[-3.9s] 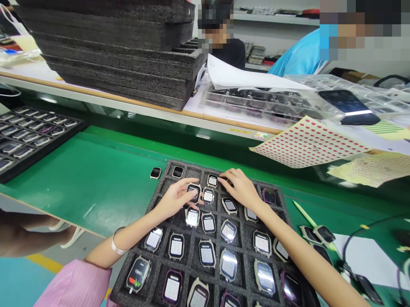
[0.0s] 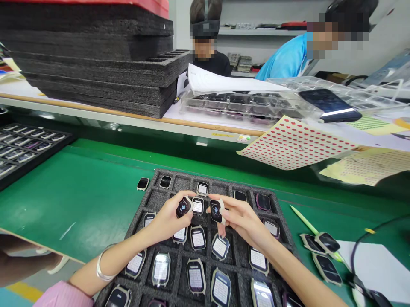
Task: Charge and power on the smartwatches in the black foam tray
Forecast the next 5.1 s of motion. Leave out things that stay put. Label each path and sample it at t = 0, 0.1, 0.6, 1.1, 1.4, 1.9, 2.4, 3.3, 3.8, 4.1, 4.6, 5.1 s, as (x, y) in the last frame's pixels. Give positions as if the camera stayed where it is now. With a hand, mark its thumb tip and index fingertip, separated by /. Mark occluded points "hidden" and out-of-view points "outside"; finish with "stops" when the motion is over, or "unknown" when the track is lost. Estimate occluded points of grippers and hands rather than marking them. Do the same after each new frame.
silver smartwatch: (217, 211) (214, 211) (215, 208) (214, 212) (212, 210) (219, 195) stops
silver smartwatch: (240, 197) (240, 197) (240, 197) (240, 197) (240, 197) hidden hidden (215, 203) (216, 213) stops
left hand: (190, 212)/(197, 196) (190, 212)/(196, 196) (191, 207)/(197, 192) (191, 210)/(198, 194) (190, 210)/(196, 191) (189, 200)/(191, 187) (190, 196)/(191, 188) (199, 215)/(197, 195) (194, 214)/(196, 196) (192, 219)/(199, 203) (188, 218)/(196, 201) (188, 217)/(196, 202)
right hand: (219, 210)/(208, 194) (218, 209)/(206, 194) (217, 207)/(207, 192) (215, 209)/(206, 194) (210, 221)/(206, 192) (216, 202)/(213, 188) (220, 194)/(219, 182) (220, 202)/(210, 188) (223, 213)/(208, 197) stops

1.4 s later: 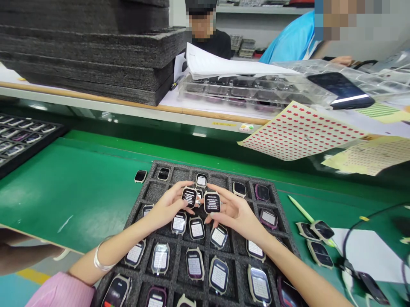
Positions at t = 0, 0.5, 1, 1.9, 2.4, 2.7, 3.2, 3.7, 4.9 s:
silver smartwatch: (189, 197) (186, 191) (185, 192) (188, 200) (184, 201) (185, 205) (182, 203) (181, 204) (178, 200)
silver smartwatch: (212, 202) (219, 186) stops
silver smartwatch: (239, 188) hidden hidden (215, 195) (217, 204) stops
left hand: (190, 202)/(195, 183) (189, 192)/(191, 179) (189, 188)/(191, 180) (199, 207)/(197, 187) (194, 206)/(196, 188) (191, 211)/(198, 195) (188, 210)/(196, 193) (188, 209)/(196, 194) (186, 205)/(191, 188)
right hand: (210, 213)/(206, 184) (216, 193)/(213, 179) (220, 185)/(220, 173) (220, 194)/(210, 180) (224, 205)/(208, 189) stops

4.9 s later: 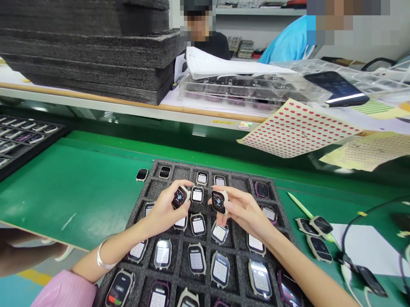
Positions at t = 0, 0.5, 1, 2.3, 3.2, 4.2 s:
silver smartwatch: (180, 197) (188, 195) (189, 195) (189, 194) (175, 193) hidden
silver smartwatch: (218, 201) (216, 197) (218, 197) (216, 196) (225, 193) (217, 198)
silver smartwatch: (165, 172) (165, 172) (165, 172) (165, 172) (163, 168) (185, 195)
left hand: (187, 201)/(193, 184) (191, 197)/(195, 181) (189, 199)/(195, 183) (197, 202)/(194, 180) (172, 167)/(166, 170) (192, 201)/(195, 186)
right hand: (224, 203)/(212, 186) (220, 195)/(212, 184) (220, 196)/(214, 184) (222, 193)/(213, 180) (228, 195)/(222, 179) (222, 198)/(214, 183)

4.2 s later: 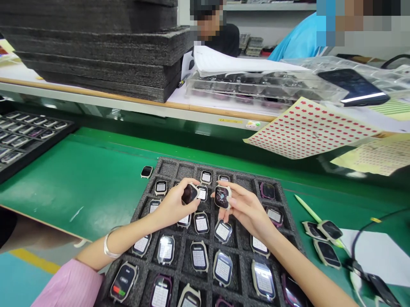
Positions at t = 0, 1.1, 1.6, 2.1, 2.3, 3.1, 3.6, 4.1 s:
left hand: (196, 200)/(200, 184) (196, 202)/(200, 187) (196, 202)/(200, 189) (197, 201)/(199, 188) (196, 201)/(199, 187) (197, 196)/(200, 181) (197, 200)/(203, 185) (194, 192)/(194, 177)
right hand: (227, 197)/(219, 182) (227, 204)/(217, 189) (226, 204)/(217, 189) (225, 205)/(215, 190) (228, 206)/(217, 190) (223, 200)/(213, 185) (222, 200)/(214, 187) (216, 217)/(213, 182)

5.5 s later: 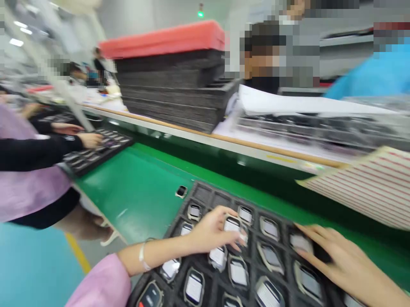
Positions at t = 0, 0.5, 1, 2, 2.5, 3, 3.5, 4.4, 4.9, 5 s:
silver smartwatch: (232, 227) (229, 219) (225, 222) (225, 230) stops
purple smartwatch: hidden hidden hidden (275, 257) (277, 258) (276, 259) (273, 255) (268, 250) (269, 254) (269, 256)
left hand: (244, 234)/(237, 216) (238, 230)/(235, 213) (239, 230)/(231, 214) (239, 247)/(233, 223) (239, 251)/(236, 225) (241, 250)/(236, 225) (241, 249)/(236, 225) (242, 247)/(236, 224) (234, 241)/(235, 222) (233, 241)/(234, 222)

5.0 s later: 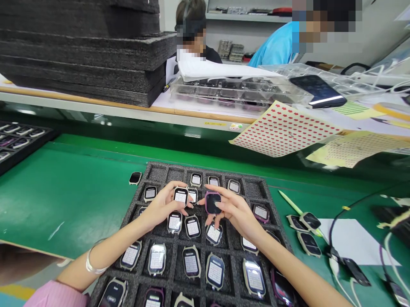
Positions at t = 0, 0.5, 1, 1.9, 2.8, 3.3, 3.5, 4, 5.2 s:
right hand: (216, 202)/(206, 184) (215, 205)/(206, 185) (218, 208)/(207, 189) (219, 214)/(208, 195) (219, 215)/(208, 196) (218, 210)/(205, 192) (214, 207)/(202, 187) (213, 208)/(203, 186) (214, 201)/(205, 187)

